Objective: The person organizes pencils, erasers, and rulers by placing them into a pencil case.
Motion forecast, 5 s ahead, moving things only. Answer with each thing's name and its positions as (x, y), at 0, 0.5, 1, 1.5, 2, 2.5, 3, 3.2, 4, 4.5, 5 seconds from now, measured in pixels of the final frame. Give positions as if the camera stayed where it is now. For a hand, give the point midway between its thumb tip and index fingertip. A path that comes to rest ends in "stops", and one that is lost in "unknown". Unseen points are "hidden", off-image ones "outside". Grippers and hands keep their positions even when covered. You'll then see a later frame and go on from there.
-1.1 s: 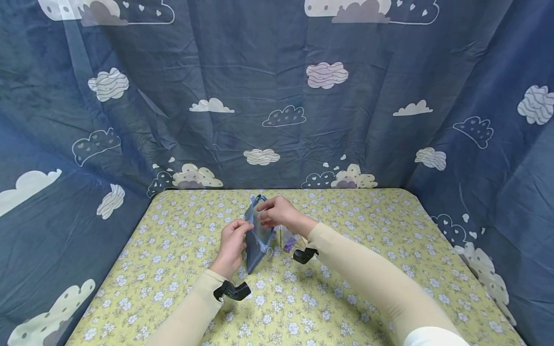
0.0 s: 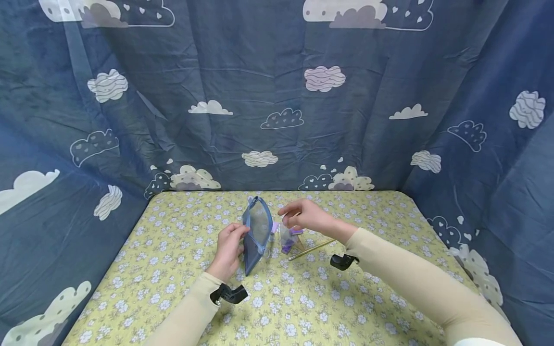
right hand: (290, 218) (303, 224) (313, 229) (321, 235) (323, 238) (323, 243) (321, 238) (320, 241) (319, 245) (321, 242) (319, 235)

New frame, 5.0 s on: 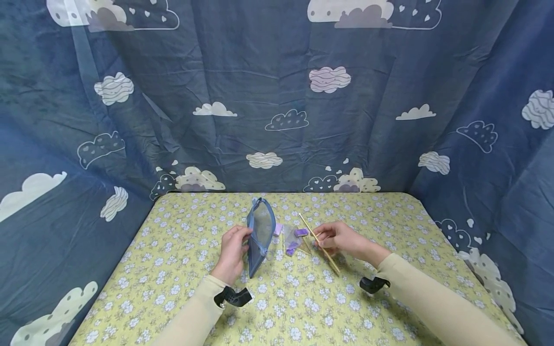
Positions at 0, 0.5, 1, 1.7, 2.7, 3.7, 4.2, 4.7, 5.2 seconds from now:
yellow pencil: (319, 244) (314, 240) (308, 240) (297, 235) (279, 227) (265, 224) (263, 227) (260, 227) (259, 229)
right hand: (324, 237) (318, 232) (312, 230) (301, 224) (285, 216) (271, 214) (269, 217) (266, 218) (264, 220)

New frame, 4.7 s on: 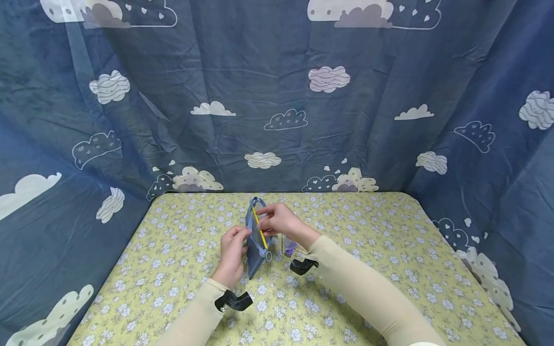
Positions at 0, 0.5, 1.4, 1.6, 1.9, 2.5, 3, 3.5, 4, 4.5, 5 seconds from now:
right hand: (266, 218) (264, 220) (268, 212) (270, 209) (278, 208) (298, 206) (308, 211) (312, 219) (311, 225) (311, 227) (311, 230)

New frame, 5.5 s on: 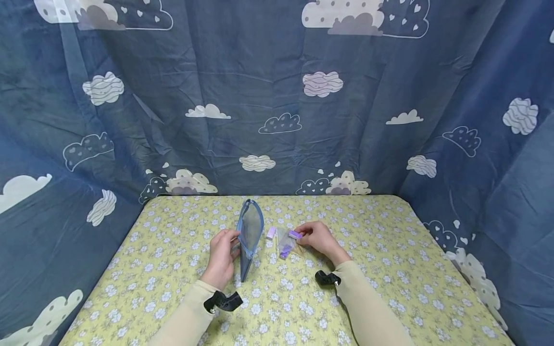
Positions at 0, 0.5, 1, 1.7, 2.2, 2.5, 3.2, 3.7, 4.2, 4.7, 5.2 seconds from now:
purple eraser: (295, 235) (296, 232) (298, 230) (299, 223) (297, 219) (293, 219) (285, 220) (279, 217) (271, 219) (263, 220) (257, 220)
right hand: (304, 236) (306, 234) (307, 231) (307, 223) (306, 220) (303, 220) (293, 219) (289, 218) (281, 219) (272, 217) (267, 218)

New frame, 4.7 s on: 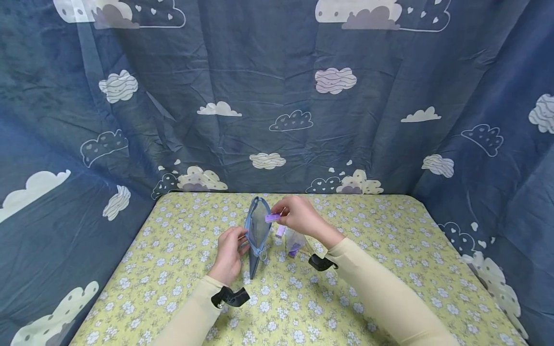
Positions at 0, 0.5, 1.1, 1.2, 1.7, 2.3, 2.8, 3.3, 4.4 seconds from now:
purple eraser: (273, 218) (267, 219) (263, 222) (262, 224) (260, 237) stops

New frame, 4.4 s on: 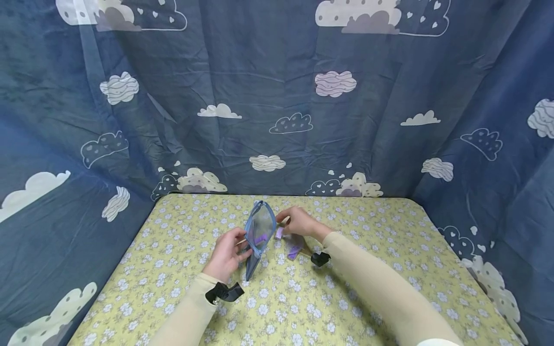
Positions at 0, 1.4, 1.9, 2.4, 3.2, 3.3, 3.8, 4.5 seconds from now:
light lilac eraser: (280, 232) (278, 231) (281, 229) (289, 230) (291, 232) (292, 232) (291, 229) (288, 224)
right hand: (287, 226) (286, 230) (291, 229) (299, 228) (303, 228) (303, 228) (303, 226) (298, 222)

